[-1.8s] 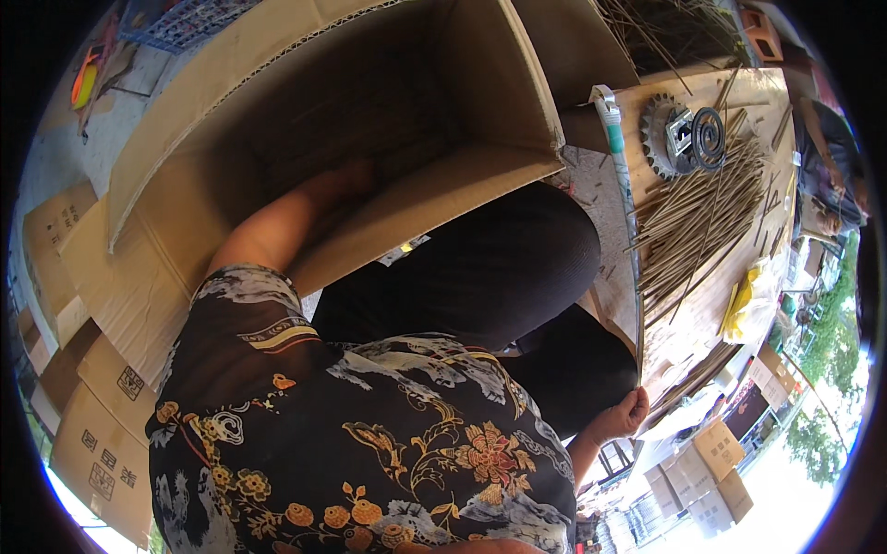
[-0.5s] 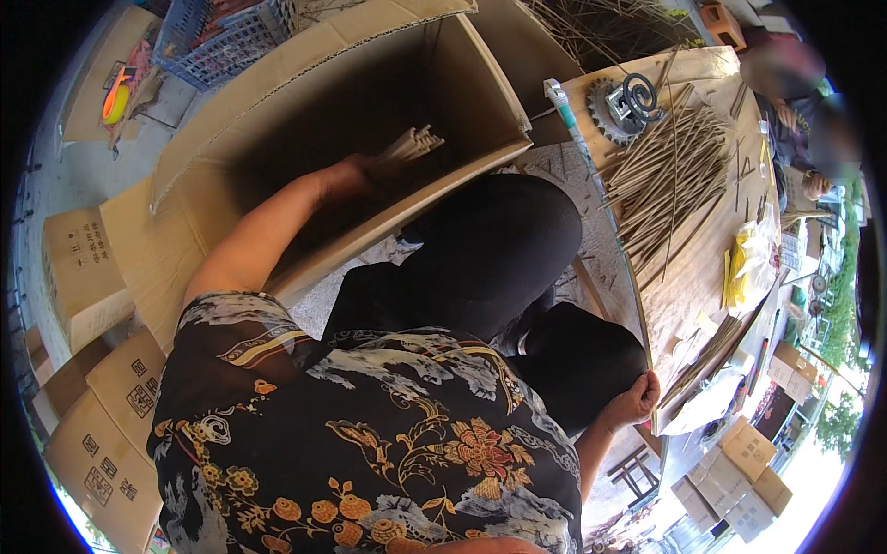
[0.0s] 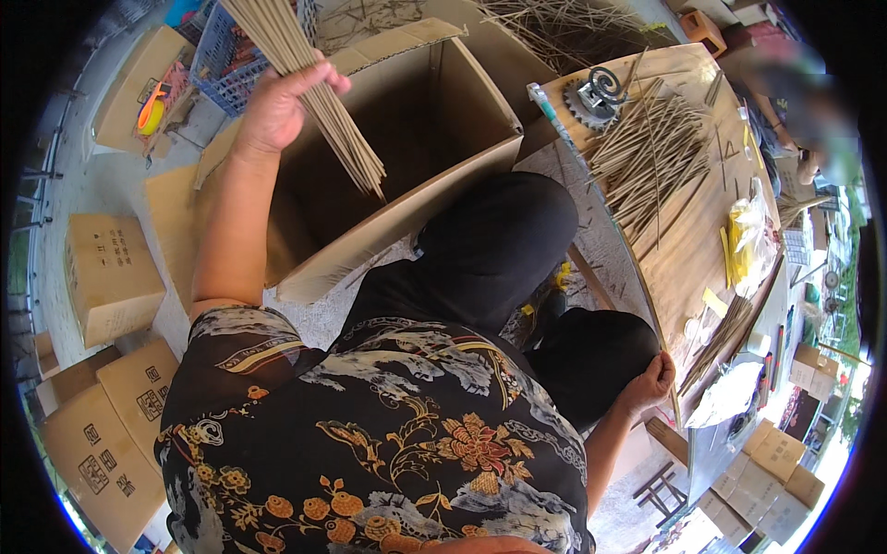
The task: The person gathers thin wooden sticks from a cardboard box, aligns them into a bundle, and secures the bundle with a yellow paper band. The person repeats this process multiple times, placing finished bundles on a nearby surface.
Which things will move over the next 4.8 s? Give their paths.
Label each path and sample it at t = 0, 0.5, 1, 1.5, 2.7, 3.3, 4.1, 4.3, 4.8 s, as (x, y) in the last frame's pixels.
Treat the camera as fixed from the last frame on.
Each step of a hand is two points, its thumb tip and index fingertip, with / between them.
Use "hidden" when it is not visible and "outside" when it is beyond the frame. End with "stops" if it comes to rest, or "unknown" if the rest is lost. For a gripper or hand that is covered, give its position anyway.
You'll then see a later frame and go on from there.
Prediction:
bundle of thin wooden sticks: (308, 80) (383, 49) (674, 215) (788, 283) (655, 88) (634, 58) (694, 142) (705, 186) (701, 224)
left hand: (323, 68)/(325, 64) outside (735, 213)/(726, 214) (792, 299)/(799, 288) (644, 18)/(642, 25) outside (716, 113)/(711, 116) (730, 161)/(725, 165) (725, 210)/(724, 210)
right hand: (660, 358)/(663, 353) (675, 356)/(669, 336) (674, 325)/(662, 302) (717, 336)/(716, 320) (689, 250)/(689, 248) (708, 212)/(709, 209) (704, 197)/(705, 189) (674, 238)/(673, 234) (673, 265)/(666, 251)

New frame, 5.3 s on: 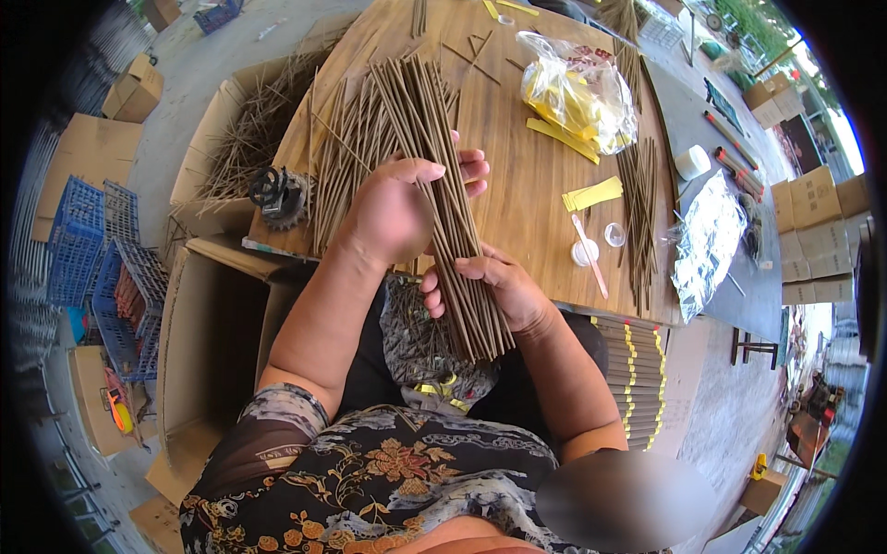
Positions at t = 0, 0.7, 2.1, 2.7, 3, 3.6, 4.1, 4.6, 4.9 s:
bundle of thin wooden sticks: (443, 205) (438, 212) (443, 218) (445, 230) (438, 227) (488, 120) (493, 122) (386, 232) (349, 325)
left hand: (433, 177)/(460, 141) (413, 186)/(461, 156) (403, 180)/(464, 148) (421, 158)/(461, 147) (435, 157)/(450, 149) (552, 173)/(550, 116) (546, 149)/(540, 136) (424, 215)/(423, 214) (360, 279)/(350, 285)
right hand: (461, 260)/(435, 256) (471, 240)/(428, 250) (476, 248)/(432, 249) (477, 245)/(426, 248) (453, 257)/(429, 256) (472, 219)/(471, 191) (464, 223)/(467, 202) (420, 357)/(422, 336) (385, 391)/(393, 380)

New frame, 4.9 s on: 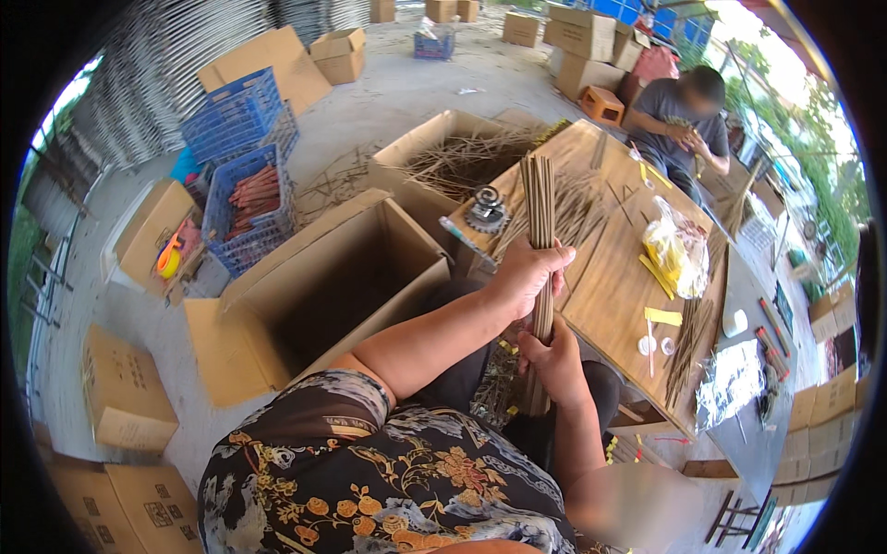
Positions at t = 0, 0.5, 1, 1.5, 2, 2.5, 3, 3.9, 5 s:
bundle of thin wooden sticks: (541, 277) (492, 285) (475, 274) (485, 289) (491, 303) (496, 279) (489, 304) (481, 280) (484, 288)
left hand: (571, 251)/(562, 253) (512, 222)/(505, 243) (494, 204)/(490, 217) (504, 220)/(493, 235) (503, 206)/(496, 225) (516, 228)/(510, 236) (504, 220)/(498, 236) (493, 207)/(482, 223) (493, 209)/(487, 228)
right hand: (523, 336)/(529, 334) (490, 348)/(495, 349) (470, 335)/(476, 333) (473, 347)/(481, 344) (481, 365)/(487, 366) (490, 336)/(504, 340) (467, 353)/(480, 353) (475, 345)/(493, 347) (470, 350)/(486, 358)

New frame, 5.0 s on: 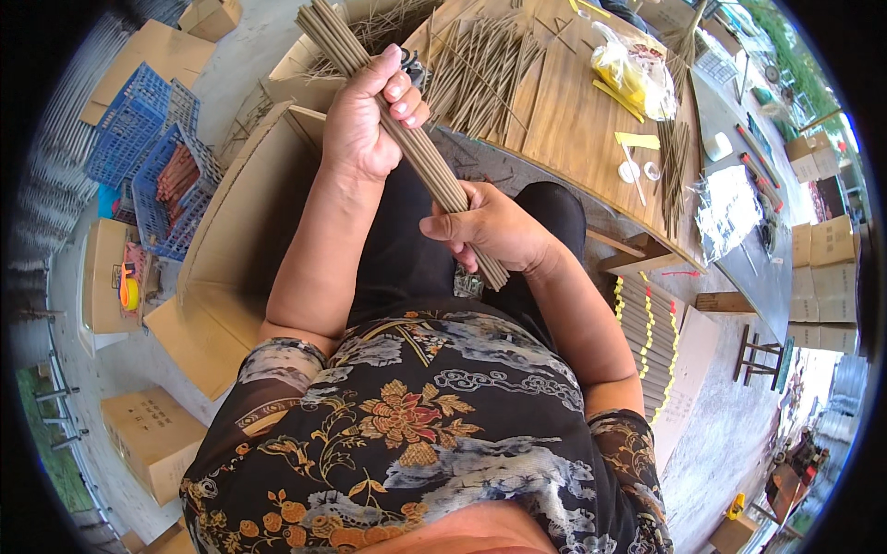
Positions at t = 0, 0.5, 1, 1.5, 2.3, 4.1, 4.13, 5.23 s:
bundle of thin wooden sticks: (413, 143) (383, 129) (366, 128) (348, 139) (302, 150) (382, 161) (380, 159) (410, 129)
small bunch of wooden sticks: hidden hidden hidden hidden hidden (410, 133) (423, 123) (516, 84)
left hand: (392, 51)/(392, 74) (387, 78)/(380, 106) (364, 80)/(364, 100) (343, 91)/(352, 115) (293, 106)/(306, 132) (349, 97)/(364, 123) (352, 97)/(363, 123) (407, 84)/(407, 97)
right hand: (424, 220)/(447, 224) (420, 225)/(439, 225) (412, 209)/(429, 209) (393, 184)/(403, 165) (351, 183)/(369, 167) (416, 145)/(428, 148) (428, 137)/(439, 140) (498, 96)/(516, 107)

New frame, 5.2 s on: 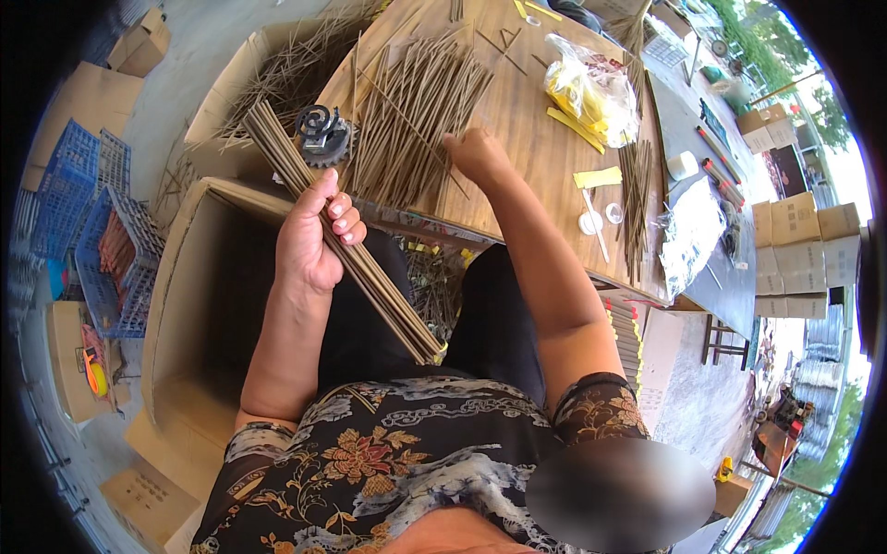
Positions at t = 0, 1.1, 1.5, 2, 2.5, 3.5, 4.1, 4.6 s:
bundle of thin wooden sticks: (340, 235) (339, 225) (346, 221) (433, 52) (498, 87) (507, 113) (461, 148) (442, 151)
left hand: (327, 172)/(330, 194) (333, 168)/(333, 202) (346, 159)/(345, 197) (518, 73)/(498, 87) (555, 125)/(539, 130) (547, 72)/(532, 90) (476, 96)/(470, 115) (453, 91)/(446, 109)
right hand: (440, 143)/(461, 152) (431, 147)/(449, 142) (439, 143)/(453, 134) (481, 190)/(488, 141) (482, 155)/(495, 142) (484, 189)/(488, 187) (466, 210)/(482, 218) (449, 228)/(463, 238)

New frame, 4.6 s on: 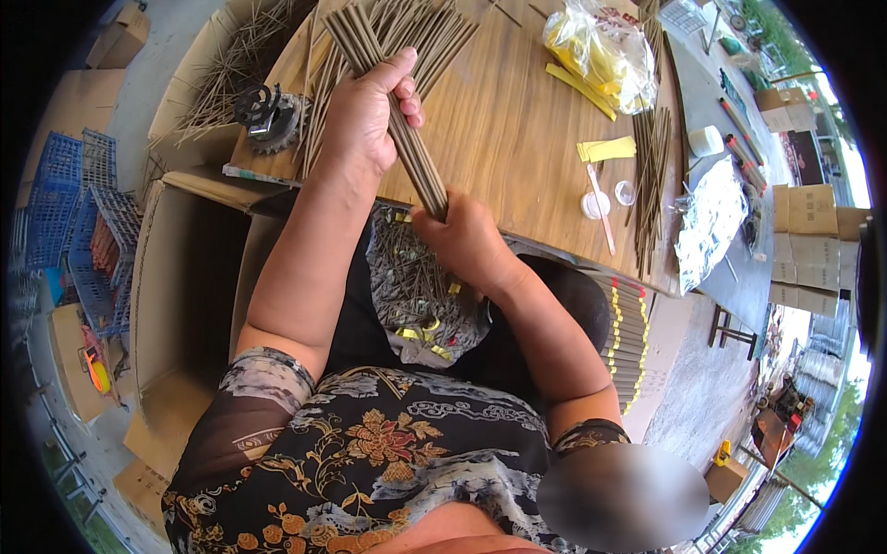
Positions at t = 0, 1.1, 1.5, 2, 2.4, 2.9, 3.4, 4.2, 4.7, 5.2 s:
bundle of thin wooden sticks: (399, 125) (417, 151) (415, 151) (412, 140) (395, 136) (394, 135) (372, 130) (344, 133) (420, 66) (476, 51)
left hand: (407, 48)/(401, 71) (429, 67)/(416, 96) (425, 65)/(416, 92) (430, 74)/(420, 106) (398, 60)/(394, 94) (398, 62)/(397, 94) (345, 48)/(357, 82) (313, 43)/(313, 74) (507, 34)/(480, 58) (549, 67)/(521, 93)
right hand: (415, 216)/(432, 229) (410, 222)/(427, 232) (410, 222)/(420, 228) (418, 213)/(433, 214) (429, 190)/(448, 187) (426, 190)/(439, 190) (442, 198)/(445, 201) (432, 122)/(441, 125) (526, 124)/(517, 116) (470, 159)/(492, 124)

